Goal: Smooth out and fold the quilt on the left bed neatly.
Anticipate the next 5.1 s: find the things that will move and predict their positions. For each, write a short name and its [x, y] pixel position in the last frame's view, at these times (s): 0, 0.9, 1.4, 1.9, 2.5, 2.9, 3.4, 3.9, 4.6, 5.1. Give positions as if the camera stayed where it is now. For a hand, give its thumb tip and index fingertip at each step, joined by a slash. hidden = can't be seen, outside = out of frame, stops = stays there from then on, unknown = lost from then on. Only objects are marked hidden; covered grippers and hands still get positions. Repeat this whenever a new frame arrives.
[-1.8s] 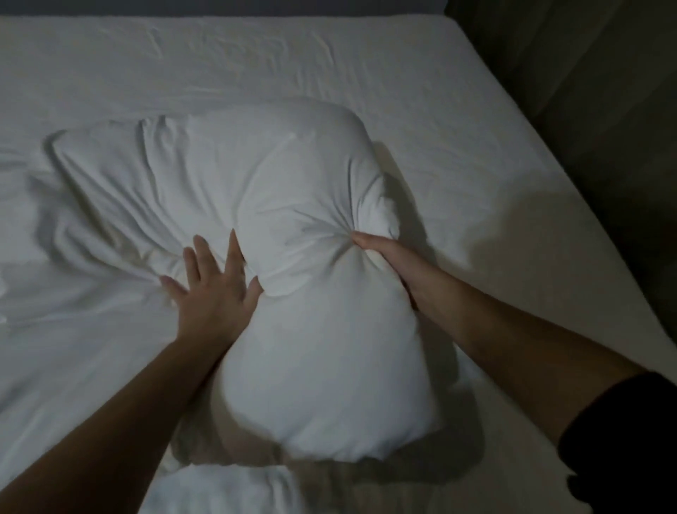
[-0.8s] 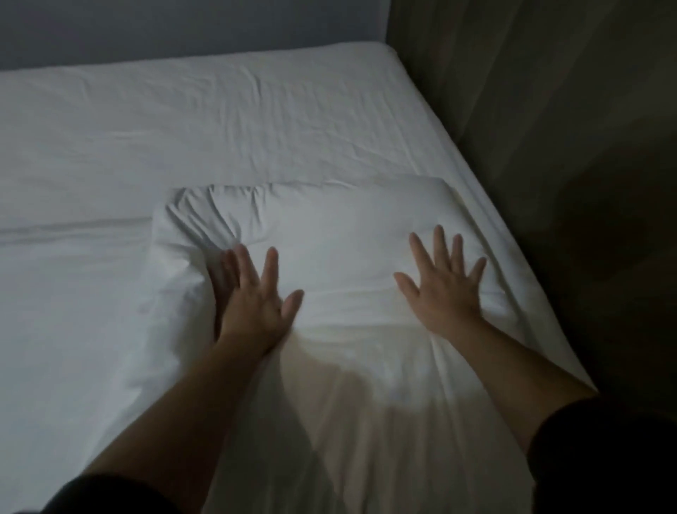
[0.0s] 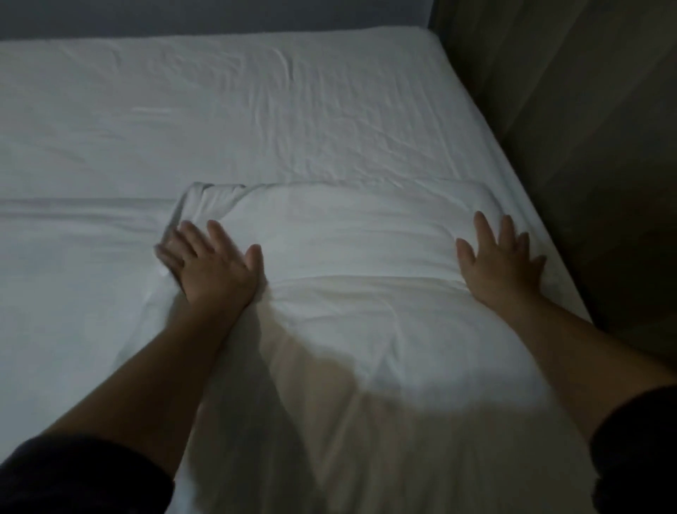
white quilt: [317, 344] [241, 375] [188, 382] [124, 398] [170, 392] [178, 379] [11, 366] outside outside outside
left hand: [250, 250]/[204, 228] [213, 478]/[197, 403] outside outside [138, 299]/[151, 324] [116, 339]/[117, 332] outside outside outside outside
right hand: [463, 241]/[482, 216] [461, 443]/[482, 386] outside/[339, 463] outside/[264, 472] [233, 357]/[262, 304] [242, 323]/[269, 279] outside/[12, 403] outside outside outside

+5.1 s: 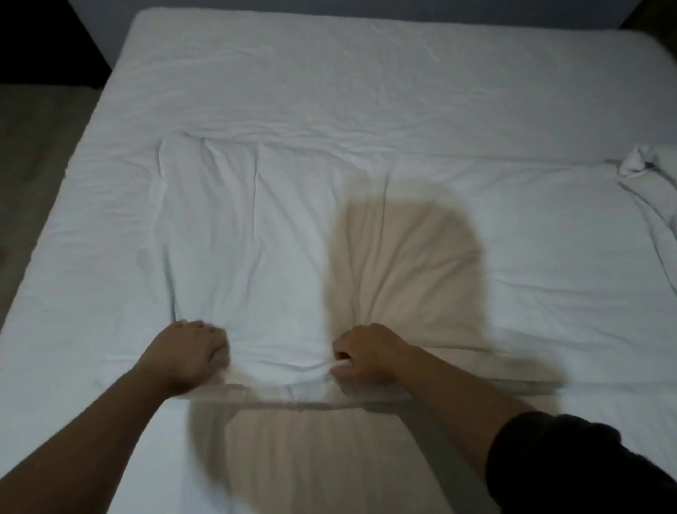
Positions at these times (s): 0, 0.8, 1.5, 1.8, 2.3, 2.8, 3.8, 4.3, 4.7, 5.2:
white quilt: [402, 276] [346, 274] [430, 273] outside outside [667, 266] [608, 233] [599, 227] [605, 230] [569, 234]
left hand: [228, 343]/[222, 350] [182, 238]/[161, 263] [383, 172]/[358, 178] outside [652, 277]/[629, 265] [599, 253]/[574, 227] [565, 167]/[538, 146] [536, 167]/[519, 146] [515, 158]/[495, 141] [476, 169]/[458, 151]
right hand: [334, 364]/[345, 358] [263, 278]/[277, 243] [417, 164]/[364, 186] outside/[616, 202] [623, 268]/[615, 274] [651, 238]/[664, 203] [617, 141]/[611, 152] [622, 136]/[621, 147] [639, 154]/[640, 161] [545, 178]/[540, 168]

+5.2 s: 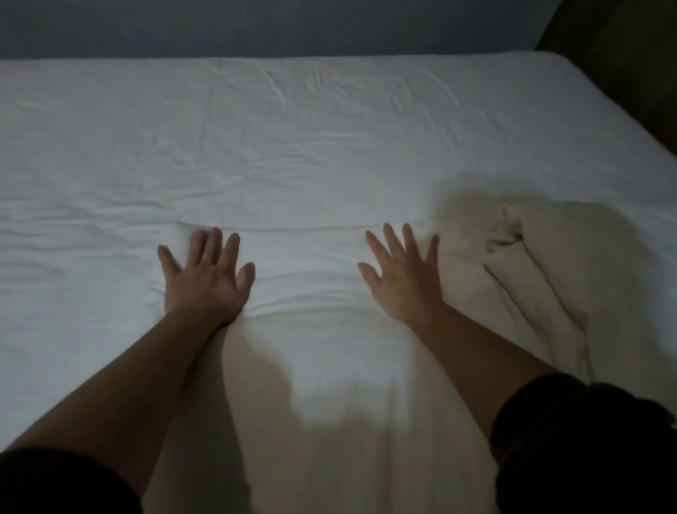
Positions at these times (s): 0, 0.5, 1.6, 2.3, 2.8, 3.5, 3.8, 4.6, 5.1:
white quilt: [402, 355] [424, 392] [522, 507] outside outside outside outside [519, 475] [461, 453]
left hand: [247, 265]/[232, 235] [296, 304]/[284, 257] outside outside outside outside outside outside/[235, 498] [228, 395]/[198, 343]
right hand: [361, 268]/[370, 246] [374, 299]/[385, 250] outside outside outside outside outside outside/[439, 479] [385, 389]/[399, 335]

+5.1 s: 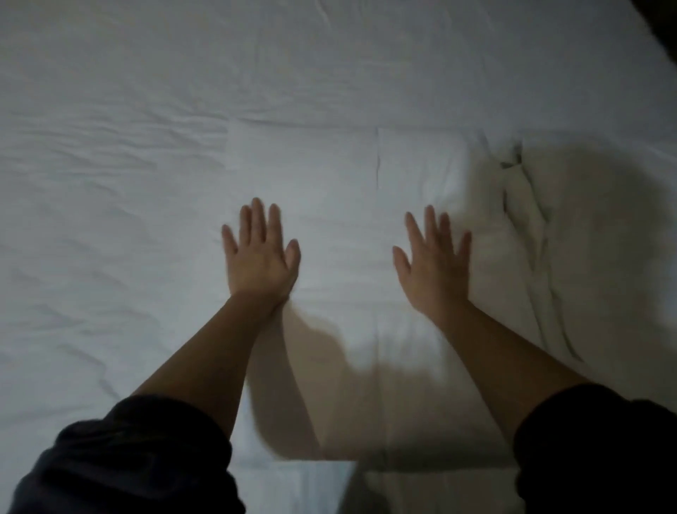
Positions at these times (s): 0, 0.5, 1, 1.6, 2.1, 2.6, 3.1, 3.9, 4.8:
white quilt: [444, 291] [415, 272] [405, 274] [349, 278] [315, 286] [322, 293] [384, 294] [529, 297] [590, 296]
left hand: [291, 242]/[270, 208] [259, 198]/[230, 180] [216, 224]/[214, 233] [222, 277]/[216, 283] [217, 290]/[205, 293] [217, 339]/[203, 362] [234, 366]/[188, 347] [575, 273]/[540, 230] [605, 314]/[558, 275]
right hand: [398, 250]/[412, 220] [374, 201]/[388, 175] [365, 205]/[371, 178] [222, 237]/[214, 243] [208, 226]/[218, 235] [240, 177]/[233, 169] [305, 315]/[289, 282] [649, 295]/[645, 264] outside

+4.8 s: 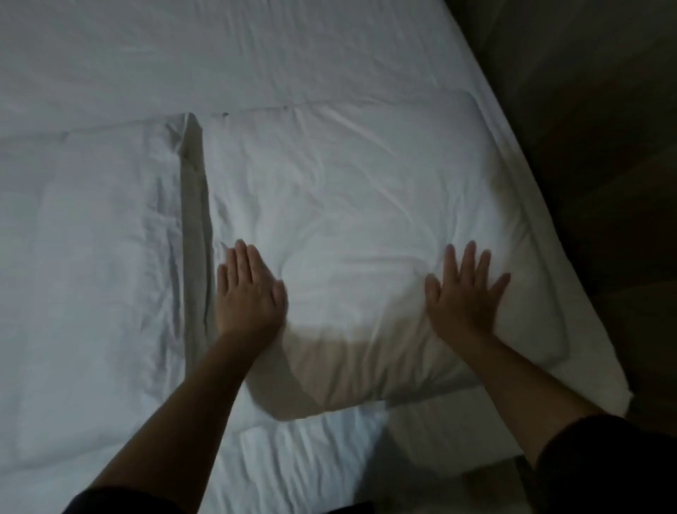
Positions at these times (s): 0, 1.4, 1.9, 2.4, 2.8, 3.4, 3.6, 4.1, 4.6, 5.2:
white quilt: [275, 265] [88, 302] outside [442, 180] [415, 202] [498, 179] [475, 213] [429, 200] [447, 183] [470, 211]
left hand: [278, 281]/[248, 251] outside outside [532, 133]/[522, 147] [511, 153]/[505, 148] [486, 121]/[462, 66] [482, 158]/[455, 113] [473, 182]/[459, 137] [572, 151]/[588, 123] [546, 101]/[532, 74]
right hand: [431, 280]/[450, 257] [70, 257]/[98, 216] outside/[35, 39] [591, 145]/[551, 146] [500, 206]/[494, 204] [665, 160]/[673, 155] [559, 166]/[593, 127] [521, 171]/[556, 142] [591, 228]/[609, 235] [595, 257]/[601, 262]

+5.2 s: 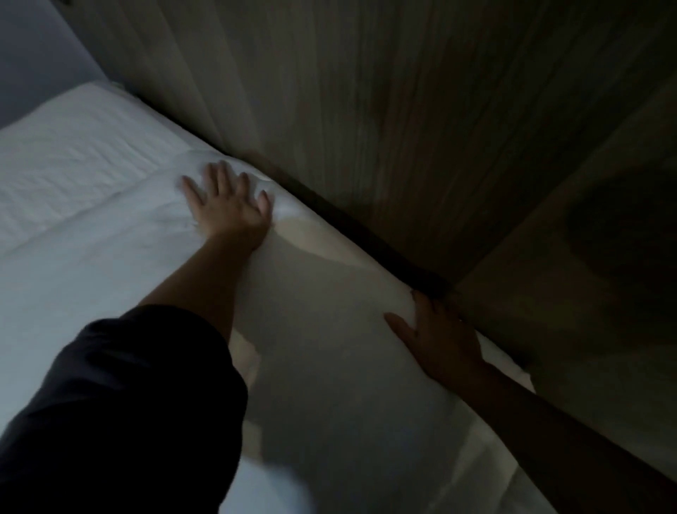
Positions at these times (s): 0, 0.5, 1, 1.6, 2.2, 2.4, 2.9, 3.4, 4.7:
white quilt: [264, 334] [189, 378] [166, 446] [124, 498] [240, 476] [252, 475] [236, 500] [222, 498] outside
left hand: [264, 194]/[241, 174] [223, 393]/[195, 345] outside outside outside outside outside outside outside
right hand: [387, 313]/[411, 290] [322, 339]/[317, 287] [252, 509]/[235, 421] outside outside outside outside outside outside

